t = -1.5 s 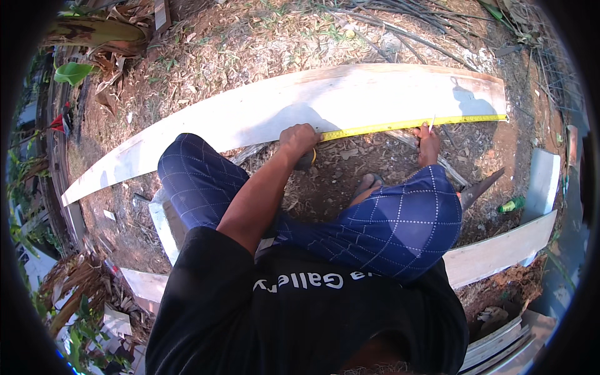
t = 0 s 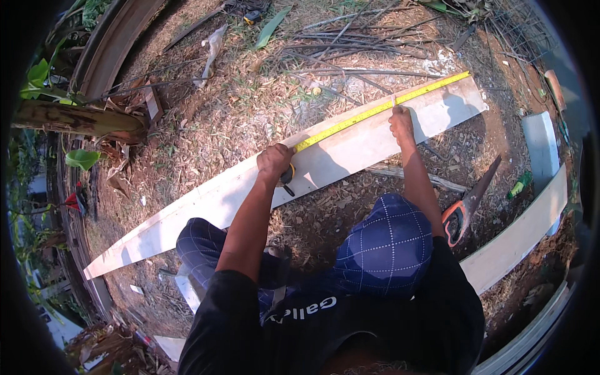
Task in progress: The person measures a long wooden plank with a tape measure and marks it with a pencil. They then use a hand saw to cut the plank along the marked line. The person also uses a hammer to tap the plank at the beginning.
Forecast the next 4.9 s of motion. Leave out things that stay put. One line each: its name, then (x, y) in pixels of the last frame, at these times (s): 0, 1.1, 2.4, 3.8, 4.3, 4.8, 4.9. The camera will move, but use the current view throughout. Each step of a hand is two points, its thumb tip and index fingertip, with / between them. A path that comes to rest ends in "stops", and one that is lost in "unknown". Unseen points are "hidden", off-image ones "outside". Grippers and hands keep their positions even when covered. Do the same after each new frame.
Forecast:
long pale wooden plank: (291, 169) (291, 169) (291, 169) (291, 169) (291, 169) (266, 181) (267, 181)
yellow and black tape measure: (285, 172) (290, 164) (290, 166) (350, 191) (383, 193) stops
pink pencil: (394, 101) (320, 123) (319, 122) (436, 199) (456, 218) (471, 191) (470, 191)
hand saw with orange handle: (472, 200) (472, 200) (472, 200) (472, 200) (478, 195) (466, 139) (450, 130)
left hand: (294, 151)/(282, 156) (295, 145)/(284, 146) (294, 145)/(285, 146) (371, 179)/(367, 151) (388, 180)/(377, 163) (253, 204)/(262, 199) (254, 204)/(262, 198)
right hand: (390, 107)/(391, 113) (307, 133)/(307, 130) (308, 131)/(309, 130) (428, 193)/(439, 187) (453, 211)/(468, 207) (466, 178)/(476, 173) (460, 171)/(468, 162)

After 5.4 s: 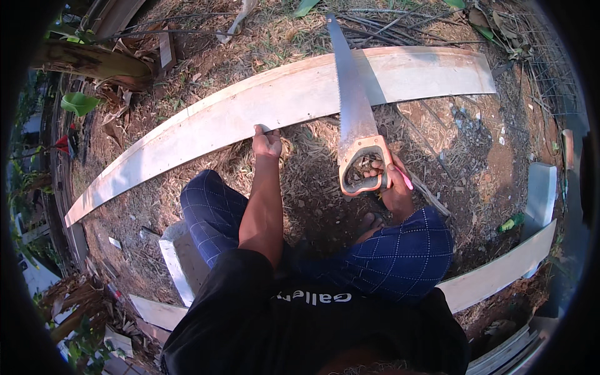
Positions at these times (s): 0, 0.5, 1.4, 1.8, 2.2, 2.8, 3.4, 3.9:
pink pencil: (405, 179) (351, 173) (467, 195) (340, 163) stops
hand saw with orange handle: (357, 122) (300, 129) (306, 126) (308, 126) stops
weathered wooden stick: (419, 186) (419, 186) (485, 173) hidden hidden hidden hidden hidden
left hand: (255, 126)/(263, 121) (291, 133)/(299, 129) (300, 136)/(304, 130) (298, 140)/(293, 136) (310, 109)/(303, 87) (308, 115)/(306, 90) stops
right hand: (395, 163)/(385, 150) (344, 163)/(342, 148) (470, 190)/(477, 181) (328, 163)/(331, 151) (331, 161)/(332, 151) stops

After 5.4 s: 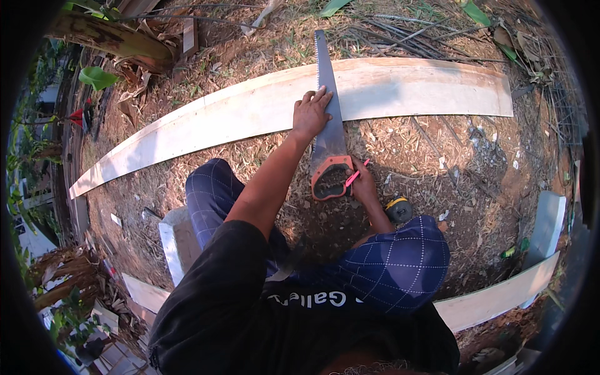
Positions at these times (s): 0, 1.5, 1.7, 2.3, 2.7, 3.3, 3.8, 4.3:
pink pencil: (356, 174) (346, 72) (346, 72) (347, 73) (356, 116) (404, 143) (394, 157) (434, 194)
left hand: (330, 119)/(331, 93) (331, 120)/(333, 95) (332, 120)/(333, 95) (332, 120)/(333, 95) (331, 120)/(332, 95) (339, 113)/(341, 89) (325, 128)/(335, 110) (311, 121)/(321, 99)
right hand: (349, 170)/(349, 156) (343, 72)/(344, 66) (342, 73)/(343, 66) (343, 74)/(344, 68) (349, 116)/(351, 111) (392, 141)/(388, 134) (399, 145)/(387, 151) (434, 201)/(432, 195)

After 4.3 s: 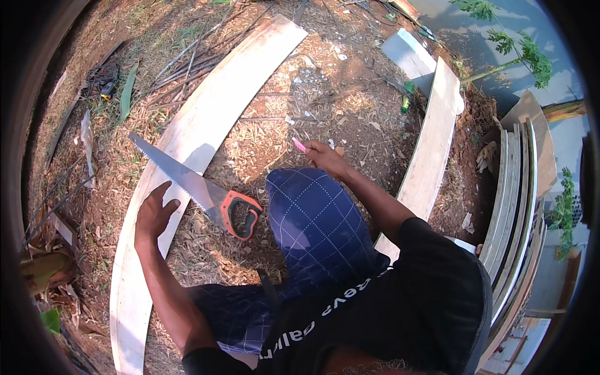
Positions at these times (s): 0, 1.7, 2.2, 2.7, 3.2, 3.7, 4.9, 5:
long pale wooden plank: (159, 183) (159, 183) (159, 183) (159, 183) (142, 236) (151, 220) (159, 210) (158, 211)
hand saw with orange handle: (204, 192) (204, 192) (201, 189) (209, 112) (229, 69) (208, 157) (197, 178) (199, 181)
left hand: (177, 204)/(168, 182) (172, 203)/(163, 185) (170, 206)/(157, 188) (153, 208)/(144, 192) (151, 184)/(141, 173) (152, 162)/(148, 166) (154, 155)/(148, 169) (154, 156)/(148, 171)

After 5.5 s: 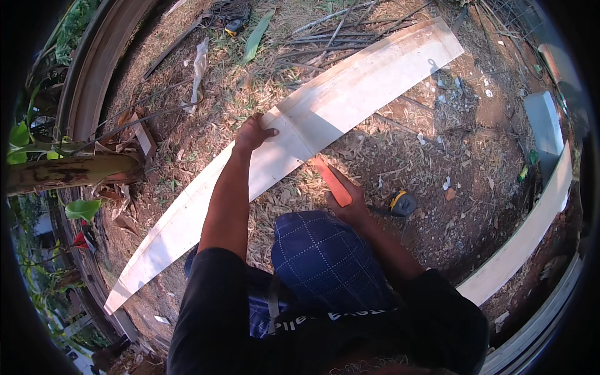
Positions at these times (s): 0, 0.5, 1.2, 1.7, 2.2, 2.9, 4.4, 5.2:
long pale wooden plank: (251, 167) (239, 173) (239, 175) (229, 181) (218, 205) (221, 196) (209, 204) (212, 201)
hand saw with orange handle: (311, 152) (302, 148) (334, 202) (294, 131) (291, 125) (290, 116) (281, 121) (283, 127)
left hand: (277, 133)/(261, 121) (273, 141)/(261, 124) (271, 145)/(255, 129) (281, 138)/(263, 121) (288, 148)/(258, 123) (283, 144)/(263, 119) (274, 156)/(251, 126) (274, 158)/(252, 129)
right hand: (327, 194)/(330, 168) (317, 190)/(318, 164) (356, 250)/(357, 226) (309, 164)/(312, 143) (325, 161)/(326, 145) (333, 151)/(337, 136) (319, 160)/(317, 137) (317, 165)/(318, 142)

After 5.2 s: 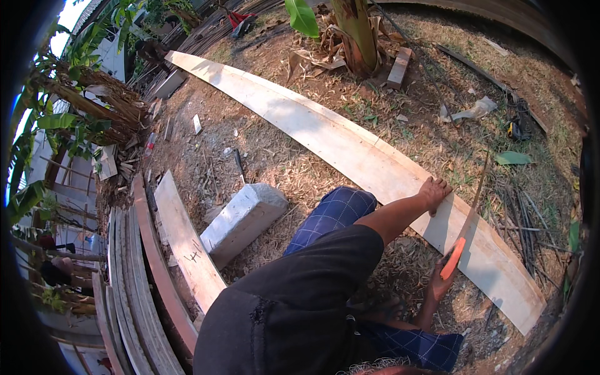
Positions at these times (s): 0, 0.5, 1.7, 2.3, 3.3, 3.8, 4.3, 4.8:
long pale wooden plank: (361, 157) (361, 157) (371, 165) (404, 193) (395, 185) (393, 182) (396, 183) (403, 190)
hand saw with orange handle: (467, 225) (459, 237) (477, 256) (466, 255) (459, 289) (445, 275) (428, 281) (430, 283)
left hand: (431, 217)/(450, 188) (433, 217)/(450, 188) (437, 213)/(447, 191) (442, 221)/(457, 195) (436, 223)/(460, 195) (434, 220)/(456, 195) (428, 210)/(452, 186) (428, 203)/(446, 183)
right hand: (439, 262)/(455, 255) (433, 261)/(452, 251) (439, 286)/(460, 281) (434, 285)/(453, 279) (427, 327)/(438, 325) (415, 306)/(429, 303) (383, 324)/(404, 319) (386, 313)/(414, 309)

